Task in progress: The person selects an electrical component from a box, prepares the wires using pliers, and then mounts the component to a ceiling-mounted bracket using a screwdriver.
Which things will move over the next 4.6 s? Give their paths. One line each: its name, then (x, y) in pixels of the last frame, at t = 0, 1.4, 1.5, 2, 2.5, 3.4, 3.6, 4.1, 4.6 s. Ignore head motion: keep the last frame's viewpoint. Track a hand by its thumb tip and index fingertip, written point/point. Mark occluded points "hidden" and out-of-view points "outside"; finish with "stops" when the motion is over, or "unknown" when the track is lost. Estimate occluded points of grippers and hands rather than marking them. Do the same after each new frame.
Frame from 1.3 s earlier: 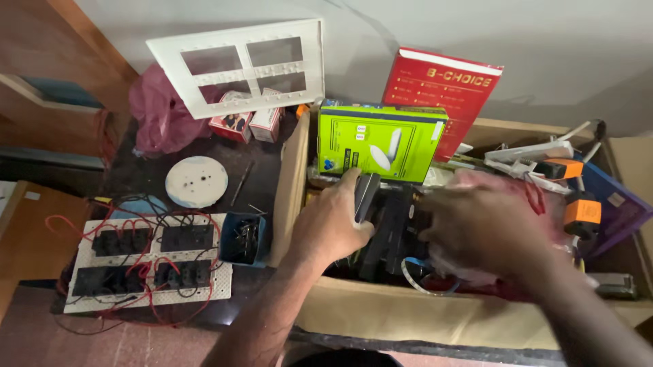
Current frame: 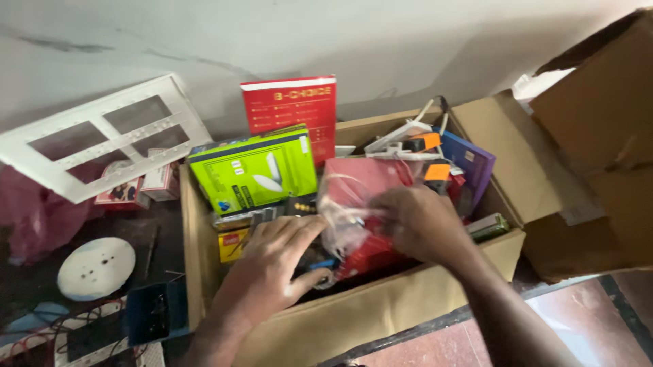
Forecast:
red flat box: (369, 219) (404, 199) (412, 202) (439, 199) (453, 215) (431, 236) (435, 234) (455, 221) (455, 221)
pinkish plastic bag with cables: (349, 212) (376, 155) (380, 158) (410, 151) (413, 147) (400, 161) (403, 160) (411, 175) hidden
small brown printed carton: hidden hidden hidden hidden hidden hidden hidden (605, 276) outside
left hand: (325, 274)/(322, 219) (355, 168)/(369, 128) (351, 128)/(347, 98) (426, 172)/(420, 139) (456, 228)/(461, 193) (450, 234)/(453, 203) (449, 227)/(454, 200) (513, 212)/(511, 185) outside
right hand: (379, 229)/(375, 208) (425, 229)/(416, 181) (438, 247)/(424, 200) (455, 184)/(454, 176) (448, 171)/(445, 155) (465, 219)/(470, 175) (473, 222)/(476, 172) (603, 325)/(649, 253) outside

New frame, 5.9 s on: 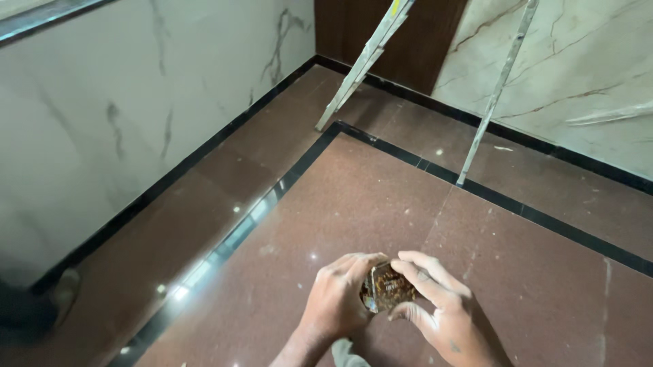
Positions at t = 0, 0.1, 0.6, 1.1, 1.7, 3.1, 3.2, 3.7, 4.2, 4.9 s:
small brown printed carton: (387, 286) (376, 222) (335, 60) outside outside outside outside outside outside outside
left hand: (385, 292)/(384, 258) (372, 237)/(376, 205) (338, 74)/(328, 48) outside outside outside outside outside outside outside
right hand: (393, 310)/(394, 260) (382, 251)/(386, 206) (352, 93)/(361, 90) (328, 5)/(333, 4) outside outside outside outside outside outside

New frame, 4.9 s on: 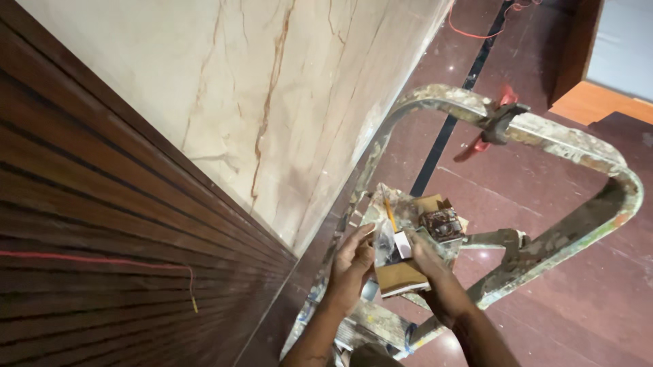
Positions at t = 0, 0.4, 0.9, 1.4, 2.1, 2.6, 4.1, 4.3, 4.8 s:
small brown printed carton: (396, 262) (379, 275) (397, 269) (392, 217) (394, 201) stops
black round light fixture with cable: (386, 248) (368, 259) (343, 251) (327, 258) (340, 245) (362, 249) (333, 263) (325, 260) (298, 235)
clear plastic wrapper: (385, 245) (368, 255) (340, 248) (326, 253) (338, 243) (358, 250) (411, 363) hidden hidden
left hand: (371, 249)/(376, 229) (366, 255)/(370, 241) (316, 233)/(342, 234) (311, 230)/(338, 235) (317, 226)/(340, 220) (337, 231)/(348, 234) (328, 240)/(349, 252) (316, 237)/(334, 247) (278, 211)/(311, 224)
right hand: (420, 250)/(409, 235) (401, 297)/(392, 245) (418, 281)/(405, 261) (405, 225)/(422, 228) (340, 269)/(353, 223) (385, 246)/(386, 234) (386, 269)/(388, 261) (357, 259)/(369, 264) (366, 256)/(368, 260)

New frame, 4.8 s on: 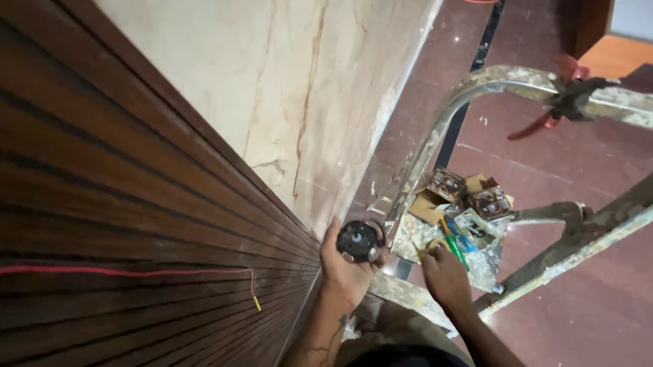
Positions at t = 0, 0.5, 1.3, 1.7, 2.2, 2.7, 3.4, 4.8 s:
black round light fixture with cable: (358, 241) (328, 197) (310, 178) (278, 193) (242, 183) (220, 177) (74, 232) outside
yellow tester screwdriver: (422, 251) (365, 214) (395, 187) (377, 196) (392, 188) (330, 182) (240, 202) (254, 161)
left hand: (335, 219)/(369, 228) (296, 183)/(323, 182) (263, 165)/(295, 150) (225, 177)/(262, 158) (186, 154)/(221, 160) (168, 159)/(193, 155) outside/(11, 187) outside
right hand: (423, 252)/(424, 255) (382, 228)/(379, 209) (425, 200)/(409, 184) (409, 205)/(384, 187) (377, 208)/(355, 174) (348, 179)/(337, 173) (274, 190)/(277, 200) (266, 165)/(261, 143)

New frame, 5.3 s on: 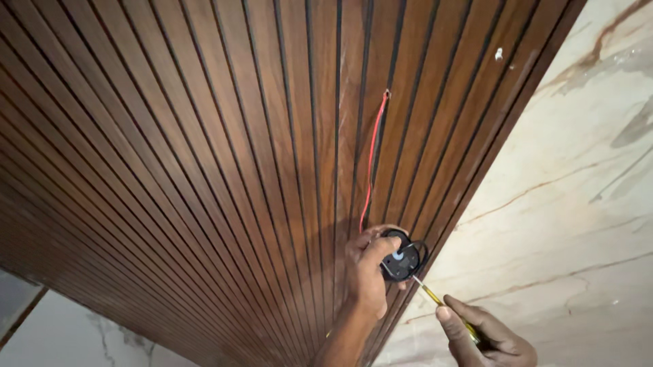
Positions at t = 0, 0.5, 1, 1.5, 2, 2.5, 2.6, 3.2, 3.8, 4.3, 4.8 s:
black round light fixture with cable: (400, 259) (406, 265) (403, 263) (410, 269) (420, 284) (424, 294) (424, 293) (423, 297) (425, 302) (431, 310) (436, 341)
yellow tester screwdriver: (441, 304) (442, 308) (435, 309) (443, 314) (457, 334) (462, 343) (471, 347) (459, 345) (475, 364) (508, 357) (507, 335)
left hand: (391, 240)/(404, 237) (397, 248)/(408, 246) (395, 245)/(406, 238) (399, 256)/(411, 244) (410, 272)/(421, 257) (416, 280)/(427, 267) (414, 280)/(425, 266) (413, 284)/(424, 272) (406, 273)/(427, 281) (408, 278)/(440, 293) (420, 308)/(438, 330)
right hand: (446, 315)/(450, 306) (457, 321)/(459, 319) (429, 328)/(435, 306) (456, 324)/(457, 320) (469, 333)/(462, 342) (471, 352)/(468, 350) (473, 363)/(479, 360) (479, 359)/(474, 359) (515, 342)/(477, 356) (478, 365)/(479, 365) (488, 339)/(482, 345)

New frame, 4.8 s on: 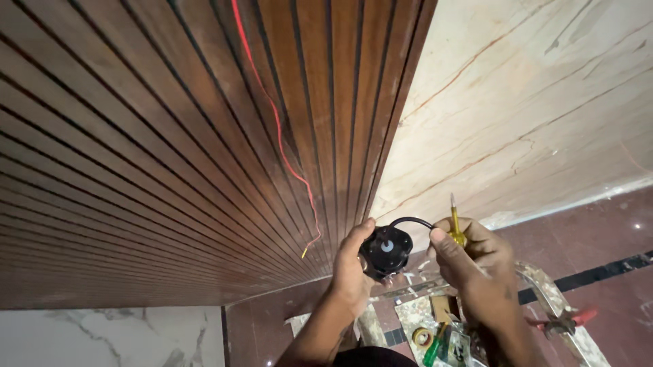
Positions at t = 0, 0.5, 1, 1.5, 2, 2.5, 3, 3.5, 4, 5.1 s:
black round light fixture with cable: (387, 250) (407, 263) (426, 270) (414, 269) (413, 252) (403, 258) (387, 307) (385, 298) (369, 288) (336, 236)
yellow tester screwdriver: (456, 224) (481, 232) (491, 234) (496, 270) (494, 278) (450, 303) (467, 331) (459, 314) (444, 301) (411, 239)
left hand: (366, 221)/(389, 236) (387, 229)/(411, 242) (407, 239)/(434, 246) (398, 230)/(412, 238) (389, 230)/(408, 232) (395, 236)/(406, 229) (404, 284)/(416, 297) (404, 274)/(416, 285) (386, 262)/(396, 269) (350, 215)/(362, 215)
right hand: (437, 235)/(433, 241) (460, 242)/(454, 251) (476, 241)/(468, 251) (476, 278)/(470, 282) (469, 286)/(467, 284) (425, 310)/(430, 309) (474, 345)/(469, 331) (463, 323)/(460, 311) (447, 308)/(448, 301) (407, 245)/(403, 237)

